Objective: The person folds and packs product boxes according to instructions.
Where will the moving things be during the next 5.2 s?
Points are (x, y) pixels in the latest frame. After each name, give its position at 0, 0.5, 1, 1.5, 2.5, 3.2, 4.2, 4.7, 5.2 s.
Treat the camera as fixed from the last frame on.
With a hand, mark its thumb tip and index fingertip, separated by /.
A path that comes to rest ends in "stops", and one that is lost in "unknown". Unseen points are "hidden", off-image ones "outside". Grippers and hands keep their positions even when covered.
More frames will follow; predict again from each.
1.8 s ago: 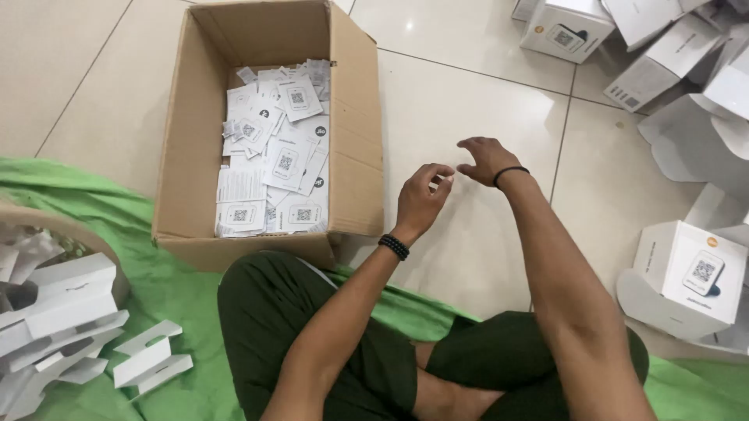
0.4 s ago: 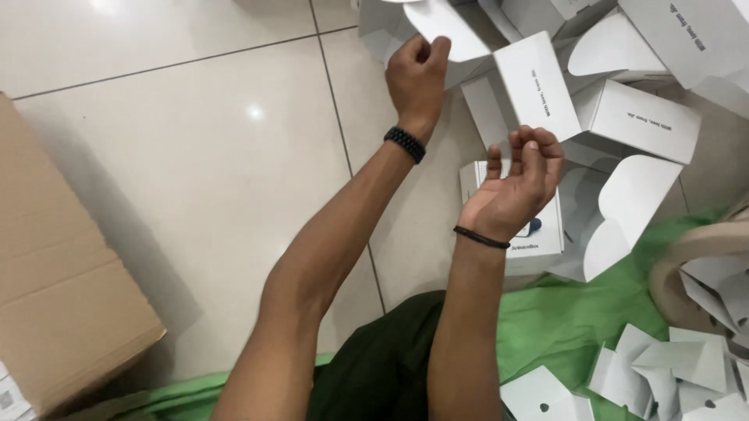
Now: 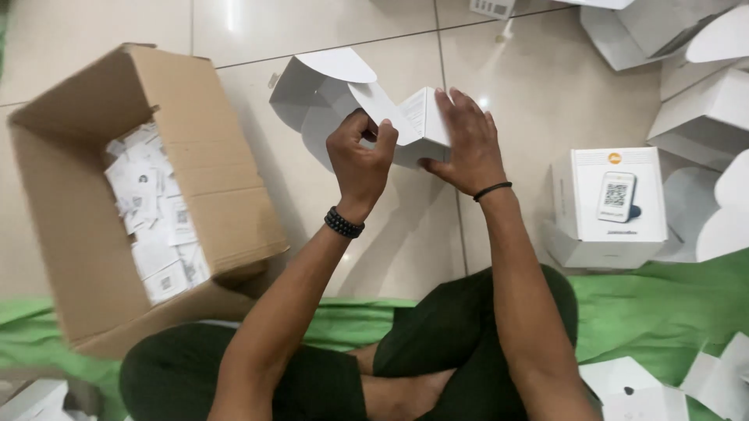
white Jio product box: (369, 115) (385, 197) (408, 166) stops
bunch of white instruction leaflets: (178, 219) (178, 219) (194, 205) (206, 195) (189, 152) (199, 144) (162, 166) (153, 173) (164, 160)
left hand: (384, 119)/(375, 139) (379, 171)/(374, 150) (185, 169)/(171, 150) (216, 207)/(177, 189) (197, 182)/(178, 177) (184, 169)/(184, 158) (163, 188)/(164, 182) (164, 200)/(150, 188) (140, 159)/(136, 165)
right hand: (420, 163)/(446, 90) (415, 195)/(425, 175) (282, 221)/(270, 198) (202, 231)/(198, 234) (195, 162)/(195, 152) (208, 150)/(208, 144) (176, 173)/(176, 162) (171, 175)/(169, 166) (176, 166)/(182, 157)

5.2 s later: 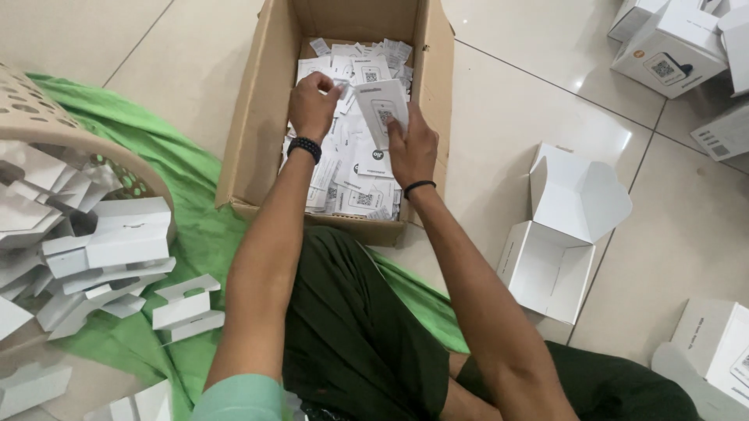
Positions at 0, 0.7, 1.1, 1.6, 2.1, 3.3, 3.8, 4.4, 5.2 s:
white Jio product box: (559, 237) (559, 237) (559, 237) (559, 237) (559, 237) (559, 237) (559, 237) (559, 237) (548, 251)
bunch of white instruction leaflets: (382, 111) (560, 237) (528, 268) (524, 291) stops
folded white cardboard insert: (187, 309) (187, 309) (187, 309) (187, 309) (187, 309) (511, 230) (589, 278) (564, 275) (546, 276)
left hand: (340, 88)/(331, 90) (542, 230)/(549, 221) (527, 259)/(509, 254) (535, 234)/(524, 220) (176, 222)/(165, 213) (504, 238)/(515, 199) (581, 291)/(568, 246) (555, 265)/(564, 256) (547, 250)/(564, 245)
right hand: (389, 123)/(396, 117) (566, 234)/(574, 226) (542, 271)/(565, 250) (546, 260)/(557, 243) (216, 251)/(202, 233) (539, 226)/(554, 207) (593, 287)/(649, 268) (560, 298)/(579, 292) (542, 311)/(571, 290)

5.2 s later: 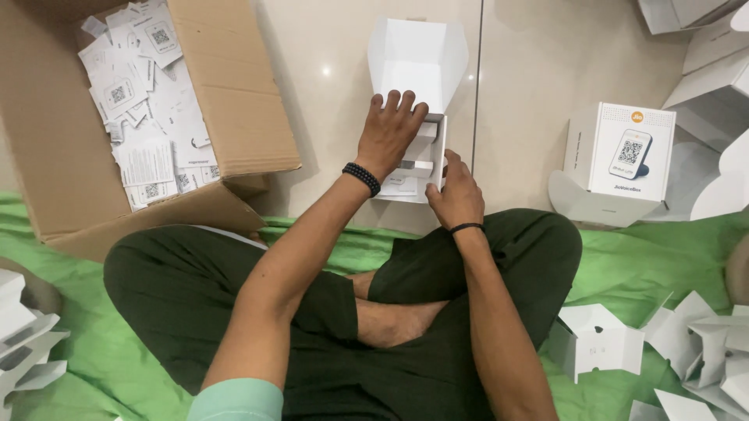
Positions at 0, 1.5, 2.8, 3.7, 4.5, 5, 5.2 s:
white Jio product box: (415, 123) (408, 107) (408, 107) (408, 107) (408, 107) (402, 103) (408, 104)
folded white cardboard insert: (418, 150) (441, 167) (441, 167) hidden hidden hidden hidden
white cardboard tray insert with holes: (676, 331) (681, 338) (528, 161) (389, 105) (368, 126) (357, 120) (363, 115)
left hand: (406, 122)/(415, 109) (627, 298)/(617, 281) (460, 157)/(460, 138) (390, 135)/(387, 88) (380, 158)/(381, 113) (376, 161)/(374, 122) (381, 162)/(379, 130)
right hand: (430, 187)/(449, 151) (677, 374)/(704, 377) (556, 143)/(533, 110) (433, 119)/(441, 90) (421, 135)/(414, 127) (411, 136)/(409, 129) (404, 158)/(420, 103)

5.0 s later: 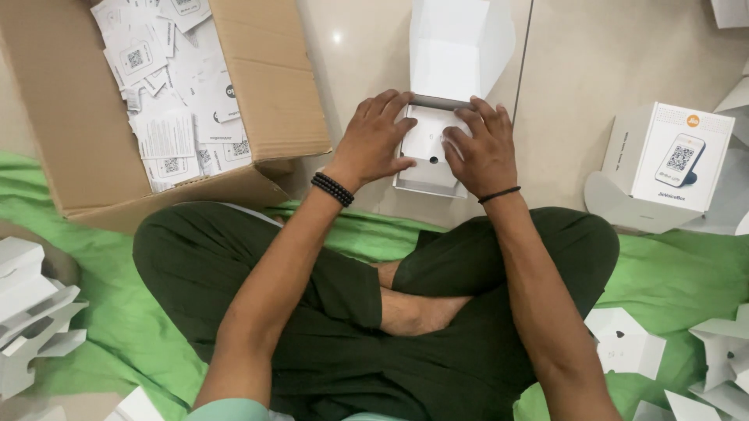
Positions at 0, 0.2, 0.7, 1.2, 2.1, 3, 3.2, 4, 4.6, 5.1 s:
white Jio product box: (445, 103) (452, 105) (438, 97) (444, 88) (446, 127) (432, 142) (434, 150) hidden hidden hidden
left hand: (411, 164)/(414, 122) (415, 164)/(418, 131) (416, 97)/(394, 89) (377, 1)/(406, 12) (403, 69)/(422, 76) (412, 124)/(390, 104) (404, 110)/(379, 77) (314, 59)/(293, 33) (445, 95)/(441, 67) (657, 152)/(665, 119)
right hand: (451, 140)/(451, 132) (442, 163)/(467, 106) (472, 124)/(504, 87) (586, 10)/(513, 28) (526, 78)/(488, 78) (451, 142)/(477, 117) (445, 185)/(456, 176) (332, 56)/(320, 19) (529, 97)/(545, 69) (701, 201)/(727, 194)

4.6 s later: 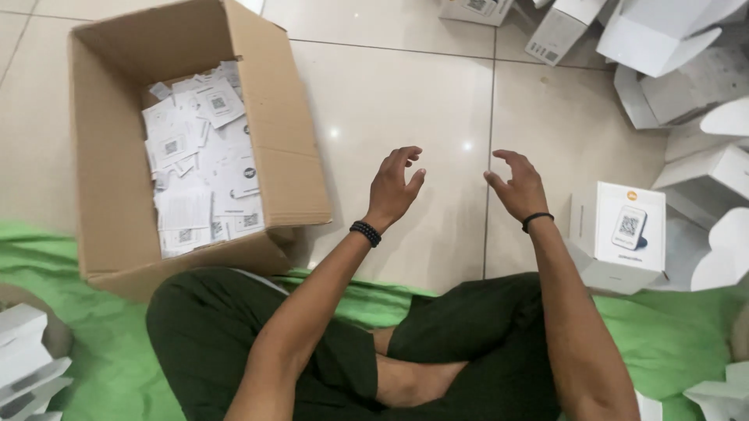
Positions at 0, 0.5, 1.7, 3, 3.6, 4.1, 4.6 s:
white Jio product box: (618, 236) (609, 223) (426, 180) (425, 151) stops
bunch of white instruction leaflets: (243, 175) (243, 175) (243, 175) (243, 175) (250, 164) (200, 155) (219, 150)
left hand: (423, 172)/(418, 152) (591, 212)/(591, 187) (358, 129)/(392, 153) (235, 115)/(237, 118) (238, 146)/(241, 138) (180, 131)/(171, 119) (212, 194)/(196, 178)
right hand: (487, 173)/(496, 153) (636, 249)/(653, 242) (534, 169)/(466, 194) (258, 182)/(250, 165) (249, 196)/(244, 195) (215, 153)/(216, 134) (234, 147)/(236, 131)

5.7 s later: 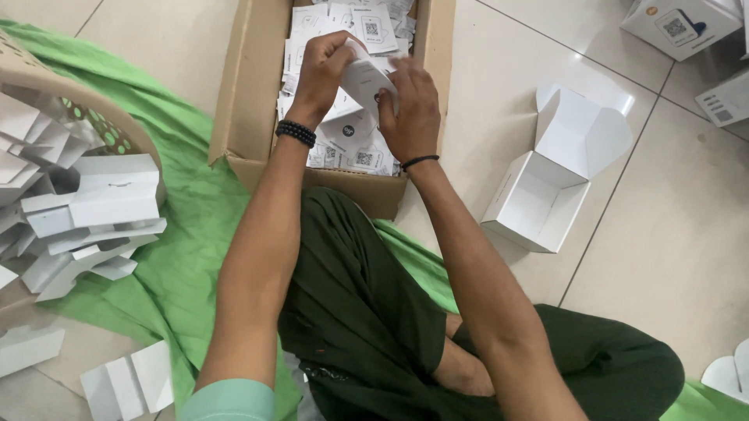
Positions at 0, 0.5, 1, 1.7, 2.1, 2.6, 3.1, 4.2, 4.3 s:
bunch of white instruction leaflets: (369, 80) (370, 73) (365, 82) (529, 118) (546, 198) (526, 217) stops
folded white cardboard insert: (103, 193) (103, 193) (103, 193) (103, 193) (103, 193) (103, 193) (108, 165) (523, 158) (558, 164)
left hand: (350, 49)/(361, 60) (282, 51)/(287, 50) (300, 66)/(302, 52) (504, 114)/(519, 109) (514, 147)/(522, 135) (478, 102)/(484, 81) (117, 163)/(117, 152) (496, 167)/(512, 130) (511, 166)/(527, 133)
right hand: (388, 90)/(392, 81) (391, 81)/(397, 69) (382, 94)/(386, 79) (513, 127)/(523, 117) (546, 207)/(578, 184) (486, 167)/(513, 134) (160, 220)/(141, 194) (537, 165)/(569, 137) (578, 172)/(608, 145)

